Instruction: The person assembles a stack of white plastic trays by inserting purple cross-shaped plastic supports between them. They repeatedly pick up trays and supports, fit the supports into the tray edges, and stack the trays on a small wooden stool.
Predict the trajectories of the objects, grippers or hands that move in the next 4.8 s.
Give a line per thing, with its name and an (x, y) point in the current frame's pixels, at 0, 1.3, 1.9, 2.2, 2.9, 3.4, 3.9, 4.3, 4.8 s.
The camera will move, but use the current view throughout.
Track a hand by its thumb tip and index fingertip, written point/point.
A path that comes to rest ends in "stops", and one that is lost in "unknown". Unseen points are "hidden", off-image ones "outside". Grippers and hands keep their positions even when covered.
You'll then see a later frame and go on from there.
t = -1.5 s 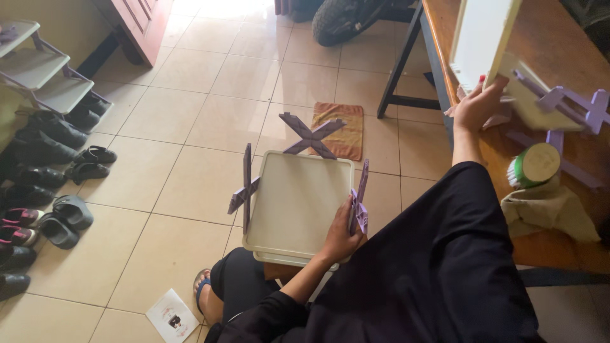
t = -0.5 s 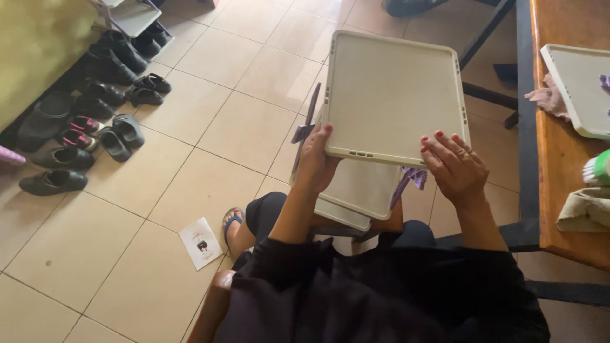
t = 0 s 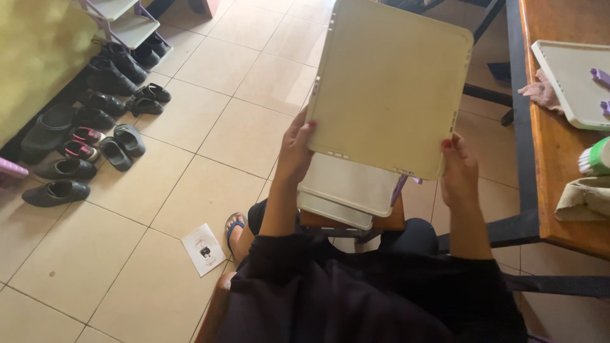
white plastic tray: (390, 88) (470, 66) (439, 92) (431, 104) (397, 107) (398, 100) (400, 106) stops
rack of white trays with purple cross supports: (348, 189) (348, 159) (360, 157) (363, 159) (352, 184) stops
left hand: (311, 122)/(316, 104) (303, 152)/(293, 140) (337, 172)/(317, 150) (318, 150)/(307, 135) (318, 80)/(326, 81) (319, 61)/(324, 61) (325, 83)/(338, 87) (323, 85)/(337, 86) (322, 89)/(335, 91)
right hand: (449, 139)/(443, 128) (498, 109)/(513, 99) (432, 134)/(465, 128) (394, 128)/(413, 121) (414, 152)/(404, 138) (421, 140)/(421, 132) (411, 150)/(415, 148) (409, 152)/(411, 146) (405, 152)/(410, 138)

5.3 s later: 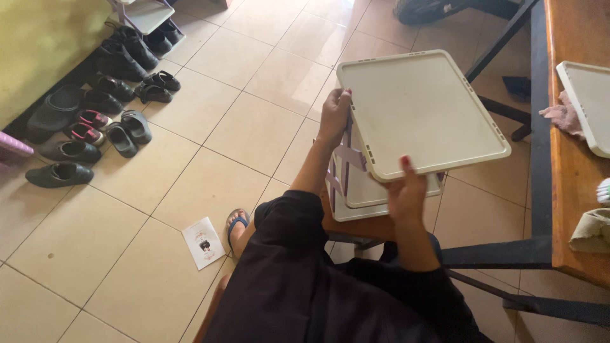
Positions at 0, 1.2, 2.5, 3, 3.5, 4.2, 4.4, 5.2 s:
white plastic tray: (421, 114) (421, 112) (425, 120) (440, 99) (421, 101) (418, 110) (421, 107) (421, 121)
rack of white trays with purple cross supports: (367, 189) (367, 189) (367, 189) (356, 193) (362, 190) (355, 190) stops
left hand: (347, 93)/(352, 94) (346, 88)/(359, 97) (350, 91)/(362, 96) (344, 94)/(356, 98) (356, 146)/(362, 149) (357, 151)/(364, 155) (359, 154)/(357, 148) (344, 99)/(361, 103)
right hand: (404, 164)/(410, 153) (391, 163)/(390, 157) (377, 173)/(371, 165) (373, 175)/(375, 163) (379, 172)/(378, 157) (376, 172)/(376, 158) (373, 170)/(374, 158) (376, 174)/(374, 167)

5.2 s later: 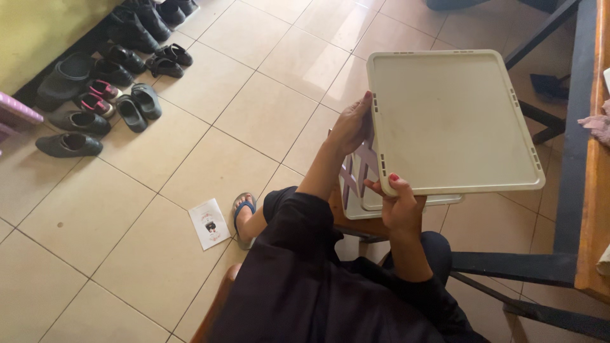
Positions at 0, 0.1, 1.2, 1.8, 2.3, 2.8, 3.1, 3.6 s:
white plastic tray: (452, 122) (452, 121) (438, 116) (440, 117) (441, 124) (443, 119) (430, 120) (427, 128)
rack of white trays with purple cross supports: (369, 191) (369, 190) (365, 191) (365, 190) (375, 196) (389, 197) (392, 191) (389, 200)
left hand: (367, 92)/(385, 97) (367, 92)/(385, 97) (368, 99)/(362, 84) (367, 96)/(375, 105) (382, 50)/(381, 49) (389, 58)/(384, 57) (383, 58)/(376, 58) (379, 48)/(376, 39)
right hand: (396, 177)/(395, 169) (396, 178)/(395, 168) (399, 180)/(392, 179) (393, 183)/(389, 175) (468, 153)/(470, 139) (564, 125)/(544, 118) (506, 77)/(485, 77) (480, 92)/(471, 87)

